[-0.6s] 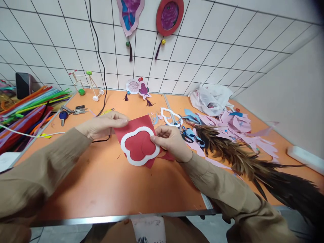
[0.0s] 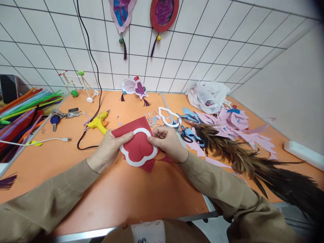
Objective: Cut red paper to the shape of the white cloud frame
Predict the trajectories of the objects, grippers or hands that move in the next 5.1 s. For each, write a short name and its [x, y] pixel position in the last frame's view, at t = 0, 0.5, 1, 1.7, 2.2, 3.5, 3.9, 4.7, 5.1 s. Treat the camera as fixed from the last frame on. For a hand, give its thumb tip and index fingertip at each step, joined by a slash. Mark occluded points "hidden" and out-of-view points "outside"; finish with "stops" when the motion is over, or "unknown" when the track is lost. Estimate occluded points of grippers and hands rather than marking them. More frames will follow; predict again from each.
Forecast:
red paper with white cloud frame: [138, 145] [137, 143] [130, 141] [118, 146] [105, 137] [114, 140] [113, 141] [114, 140] [115, 139]
black-handled scissors: hidden hidden [159, 141] [160, 138] [172, 151] [166, 150] stops
left hand: [136, 133]/[137, 131] [135, 132]/[134, 130] [127, 129]/[126, 127] [119, 130]/[120, 127] [114, 126]/[119, 124] [129, 136]/[137, 138] [124, 139]/[138, 136] [128, 137]/[137, 136] [132, 130]/[136, 132]
right hand: [146, 139]/[151, 140] [146, 136]/[149, 139] [164, 143]/[163, 143] [168, 143]/[156, 131] [176, 162]/[162, 155] [172, 163]/[160, 157] [172, 160]/[160, 157] [172, 159]/[161, 156] [173, 162]/[163, 157]

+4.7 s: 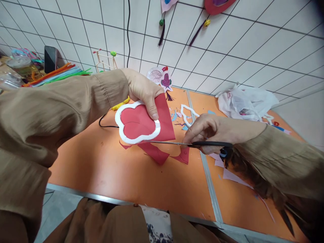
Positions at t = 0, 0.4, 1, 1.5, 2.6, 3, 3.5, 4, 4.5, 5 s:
red paper with white cloud frame: [139, 122] [139, 121] [141, 120] [141, 120] [143, 120] [144, 121] [152, 111] [156, 122] stops
black-handled scissors: [192, 144] [191, 144] [195, 144] [192, 144] [193, 144] [193, 146] [211, 136] [184, 131] [182, 130] [178, 130]
left hand: [156, 122]/[163, 123] [159, 116]/[162, 120] [157, 120]/[162, 121] [158, 104]/[165, 98] [159, 91]/[162, 88] [157, 112]/[170, 101] [155, 93]/[155, 90] [156, 104]/[156, 104] [157, 106]/[155, 105] [157, 106]/[155, 106]
right hand: [198, 156]/[181, 150] [198, 159]/[184, 152] [203, 158]/[188, 150] [198, 159]/[184, 149] [195, 157]/[184, 153] [199, 160]/[182, 156] [238, 155]/[196, 142] [191, 137]/[177, 139] [185, 136]/[178, 141] [174, 138]/[180, 141]

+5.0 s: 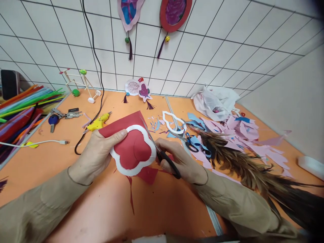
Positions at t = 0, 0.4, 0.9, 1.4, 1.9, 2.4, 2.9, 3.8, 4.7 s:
red paper with white cloud frame: [133, 148] [133, 148] [131, 148] [132, 149] [130, 150] [129, 154] [129, 155] [128, 159] [124, 163]
black-handled scissors: [158, 150] [158, 151] [157, 153] [159, 153] [162, 154] [167, 154] [169, 155] [171, 157] [170, 159]
left hand: [131, 129]/[131, 128] [131, 129]/[131, 128] [129, 129]/[132, 128] [130, 130]/[132, 129] [130, 131]/[131, 131] [133, 133]/[134, 132] [132, 135]/[135, 132] [133, 140]/[134, 140] [132, 145]/[134, 142]
right hand: [154, 162]/[162, 160] [154, 162]/[161, 161] [154, 163]/[164, 162] [159, 164]/[165, 163] [163, 165]/[160, 162] [167, 166]/[165, 163] [168, 168]/[166, 163] [172, 173]/[169, 167] [175, 171]/[169, 165]

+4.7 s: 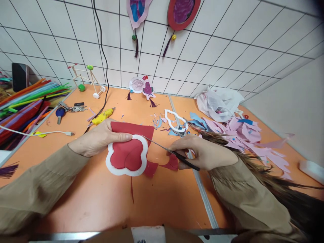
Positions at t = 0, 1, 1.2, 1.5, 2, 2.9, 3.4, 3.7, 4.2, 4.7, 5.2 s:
red paper with white cloud frame: [128, 153] [136, 166] [136, 170] [137, 175] [138, 168] [130, 163] [128, 159] [129, 160] [126, 157] [124, 151] [122, 147]
black-handled scissors: [171, 153] [163, 153] [163, 161] [163, 161] [163, 161] [163, 161] [160, 148] [160, 151] [167, 145] [171, 169] [170, 170]
left hand: [136, 137]/[138, 135] [146, 153]/[147, 151] [147, 157]/[149, 155] [149, 163]/[148, 164] [143, 158]/[142, 161] [132, 149]/[133, 153] [129, 147]/[130, 149] [129, 148]/[130, 150] [124, 143]/[125, 146] [118, 137]/[119, 139] [116, 135]/[118, 135]
right hand: [176, 163]/[170, 158] [164, 157]/[159, 150] [163, 157]/[153, 146] [148, 169]/[157, 166] [149, 163]/[161, 164] [166, 150]/[161, 146] [160, 149]/[162, 148] [164, 150]/[162, 147] [167, 147]/[165, 140] [187, 186]/[160, 165] [184, 187]/[162, 170]

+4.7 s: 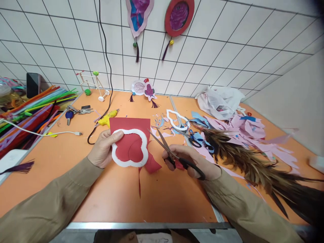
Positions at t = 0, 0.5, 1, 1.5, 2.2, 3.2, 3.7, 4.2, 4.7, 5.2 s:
red paper with white cloud frame: [130, 145] [128, 142] [135, 152] [135, 152] [134, 155] [133, 159] [133, 159] [131, 151] [129, 141] [135, 150]
black-handled scissors: [172, 155] [171, 157] [169, 159] [168, 159] [168, 161] [170, 163] [172, 163] [174, 159] [166, 149] [166, 160]
left hand: [124, 132]/[125, 135] [122, 130]/[123, 131] [132, 140]/[132, 145] [134, 140]/[133, 145] [134, 143]/[134, 146] [137, 147]/[133, 151] [137, 148]/[133, 152] [132, 137]/[130, 140] [125, 131]/[129, 129] [133, 136]/[134, 139]
right hand: [188, 174]/[163, 159] [185, 175]/[165, 164] [172, 173]/[161, 163] [170, 171]/[160, 162] [169, 174]/[160, 165] [171, 177]/[163, 166] [172, 175]/[165, 168] [174, 168]/[166, 160] [169, 153]/[169, 150] [156, 151]/[151, 136]

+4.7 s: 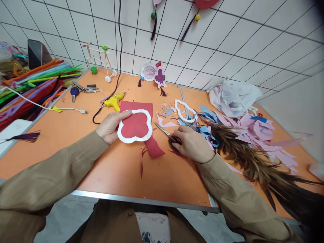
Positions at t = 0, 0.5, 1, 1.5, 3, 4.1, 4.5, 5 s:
red paper with white cloud frame: [135, 124] [143, 132] [146, 140] [150, 136] [153, 135] [148, 138] stops
black-handled scissors: [170, 137] [173, 143] stops
left hand: [132, 113]/[136, 111] [143, 118]/[143, 121] [150, 125]/[149, 131] [145, 120]/[148, 131] [148, 130]/[155, 121] [148, 122]/[150, 124] [150, 128]/[150, 129] [150, 127]/[149, 132]
right hand: [173, 141]/[172, 138] [165, 136]/[160, 120] [157, 128]/[155, 128] [154, 126]/[151, 124] [164, 122]/[162, 122] [155, 132]/[157, 132] [156, 131]/[159, 131] [168, 122]/[173, 137]

